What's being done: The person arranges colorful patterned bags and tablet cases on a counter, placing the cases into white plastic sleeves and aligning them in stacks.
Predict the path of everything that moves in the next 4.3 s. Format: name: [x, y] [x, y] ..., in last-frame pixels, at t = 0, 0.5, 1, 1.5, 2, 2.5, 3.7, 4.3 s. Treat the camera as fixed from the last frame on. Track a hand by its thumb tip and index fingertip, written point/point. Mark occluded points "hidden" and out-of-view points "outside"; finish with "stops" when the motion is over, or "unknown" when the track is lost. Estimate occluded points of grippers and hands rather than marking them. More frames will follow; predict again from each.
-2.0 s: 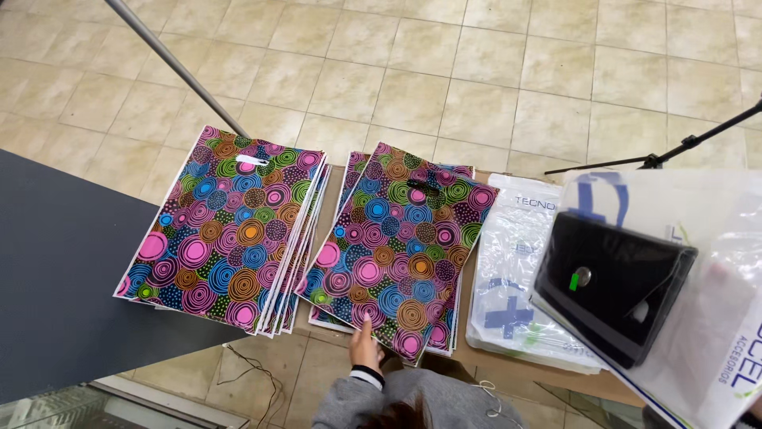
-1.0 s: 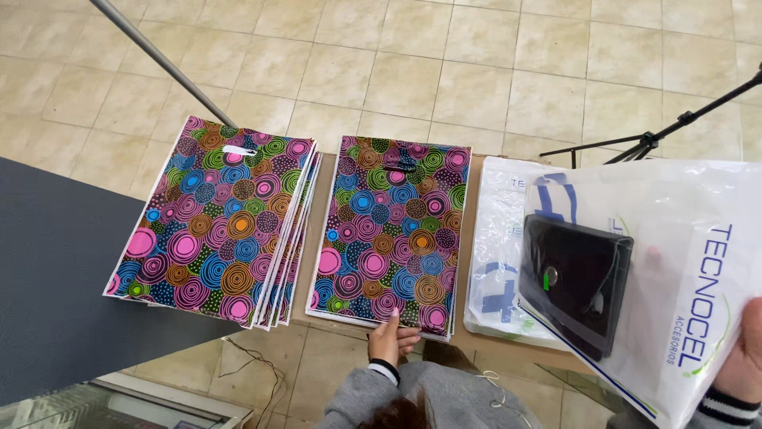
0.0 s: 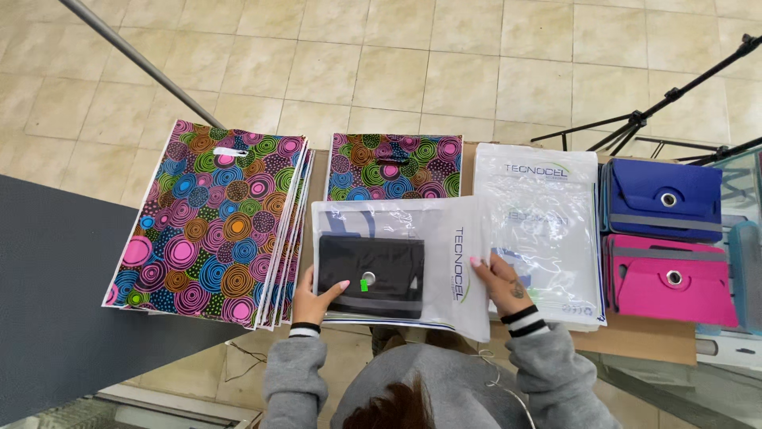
white Tecnocel plastic sleeve: [402, 265] [392, 263] [385, 258] [376, 260] [377, 257] [377, 256] [387, 256] [383, 264]
black tablet case: [370, 276] [370, 270] [366, 268] [366, 269] [366, 266] [367, 265] [358, 265] [355, 265]
left hand: [347, 284]/[320, 263] [363, 271]/[340, 246] [455, 293]/[434, 296] [429, 286]/[428, 295] [425, 284]/[422, 297] [421, 283]/[419, 300] [431, 285]/[425, 301] [455, 309]/[441, 313]
right hand: [470, 258]/[469, 255] [461, 286]/[468, 268] [450, 281]/[460, 267] [429, 278]/[440, 285] [429, 271]/[428, 285] [430, 270]/[431, 289] [434, 283]/[435, 278] [418, 277]/[417, 265]

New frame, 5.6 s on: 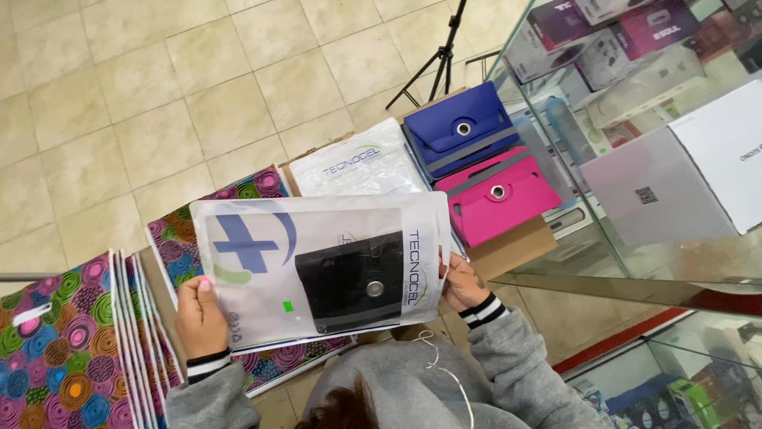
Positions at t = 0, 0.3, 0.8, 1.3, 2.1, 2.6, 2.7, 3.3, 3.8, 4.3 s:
white Tecnocel plastic sleeve: [321, 269] [272, 256] [262, 260] [272, 267] [382, 172] [372, 216] [373, 214] [377, 216] [375, 210] [379, 209]
black tablet case: [351, 284] [463, 234] [481, 200] [495, 195] [506, 193] stops
left hand: [199, 284]/[207, 286] [161, 280]/[166, 288] [153, 295]/[156, 296] [166, 293]/[165, 297] [325, 283]/[323, 276] [355, 285]/[344, 285] [359, 284]/[348, 282] [379, 299]/[343, 273] [374, 288]/[334, 269] [370, 285]/[337, 269]
right hand: [435, 261]/[425, 245] [523, 212]/[509, 202] [545, 165]/[545, 158] [427, 222]/[438, 183] [435, 178]/[434, 170] [390, 196]/[398, 165] [380, 237]/[382, 204] [373, 290]/[366, 252] [443, 267]/[449, 264] [475, 263]/[474, 258]

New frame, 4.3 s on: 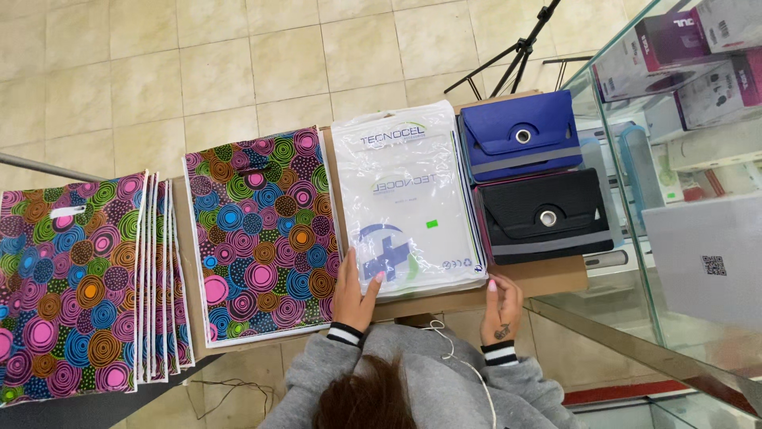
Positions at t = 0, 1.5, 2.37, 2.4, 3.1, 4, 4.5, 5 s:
left hand: [380, 274]/[351, 249] [385, 286]/[360, 255] [261, 304]/[230, 288] [262, 305]/[231, 288] [262, 307]/[227, 289] [255, 307]/[224, 285] [246, 335]/[210, 312] [39, 355]/[20, 342]
right hand: [493, 281]/[493, 275] [411, 280]/[421, 247] [254, 321]/[258, 284] [257, 320]/[260, 284] [277, 271]/[301, 229] [253, 311]/[248, 276] [316, 310]/[309, 281] [175, 340]/[182, 336]

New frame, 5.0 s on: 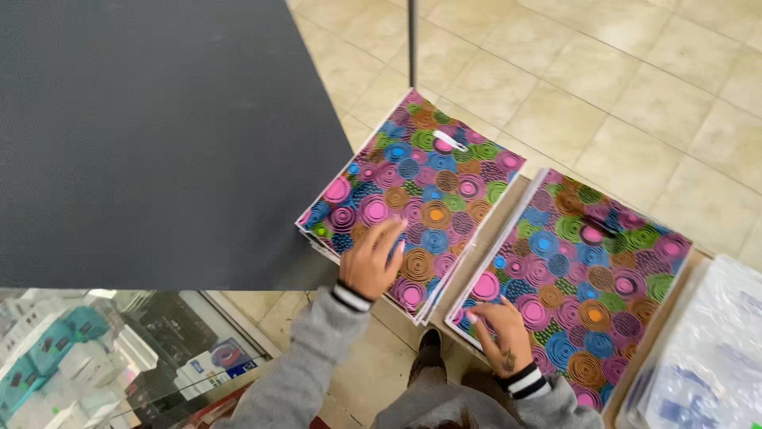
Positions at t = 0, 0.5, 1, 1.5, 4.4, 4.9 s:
colorful patterned plastic bag: [413, 200] [413, 201] [521, 196] outside [584, 288] [571, 290]
left hand: [401, 245]/[404, 226] [357, 155]/[359, 152] [462, 166]/[468, 146] [552, 271]/[543, 257] [516, 331]/[514, 343] [539, 363]/[541, 388]
right hand: [475, 316]/[469, 312] [445, 249]/[448, 259] [543, 287]/[536, 278] [697, 404]/[737, 390] unknown

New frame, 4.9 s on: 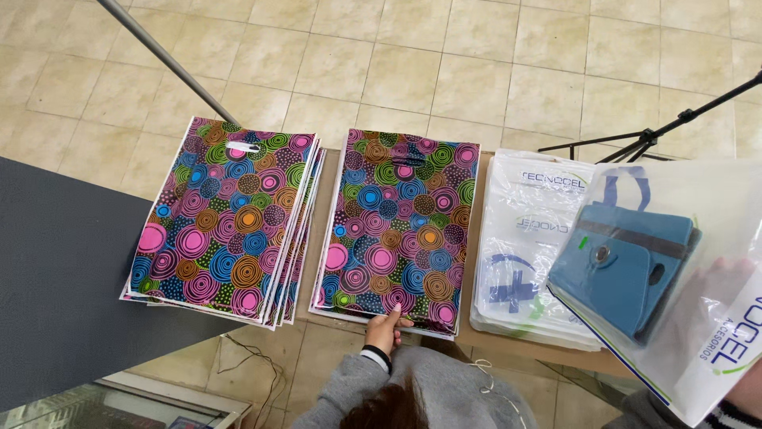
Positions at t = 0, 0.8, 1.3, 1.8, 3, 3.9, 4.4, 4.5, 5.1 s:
colorful patterned plastic bag: [401, 229] [402, 231] [414, 177] stops
white Tecnocel plastic sleeve: hidden [593, 274] [437, 275] [405, 273] [390, 267] [405, 269] stops
light blue tablet case: hidden [539, 278] [394, 278] [377, 276] stops
light blue smartphone: hidden hidden hidden hidden hidden hidden hidden [405, 350] [445, 345]
left hand: [400, 302]/[409, 323] [392, 316]/[399, 335] [364, 290]/[352, 275] [357, 286]/[322, 263] [426, 281]/[421, 295] [399, 357]/[396, 351] [400, 353]/[388, 354] [397, 359]/[389, 347] [403, 359]/[402, 355]

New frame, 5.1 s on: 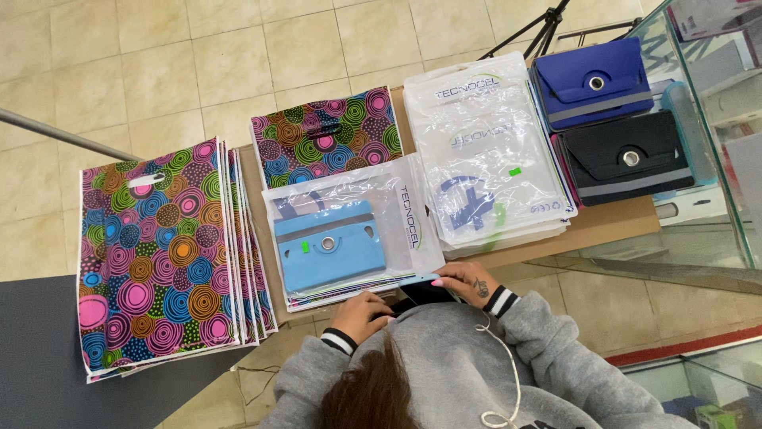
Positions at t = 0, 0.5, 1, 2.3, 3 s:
light blue smartphone: [423, 287] [405, 297] [403, 306] [388, 313] [392, 317]
left hand: [392, 317]/[390, 314] [404, 318]/[394, 282] [408, 319]/[395, 288] outside [386, 317]/[364, 326]
right hand: [433, 280]/[428, 279] [416, 292]/[407, 295] [418, 303]/[403, 303] [400, 310]/[391, 311] [403, 315]/[393, 318]

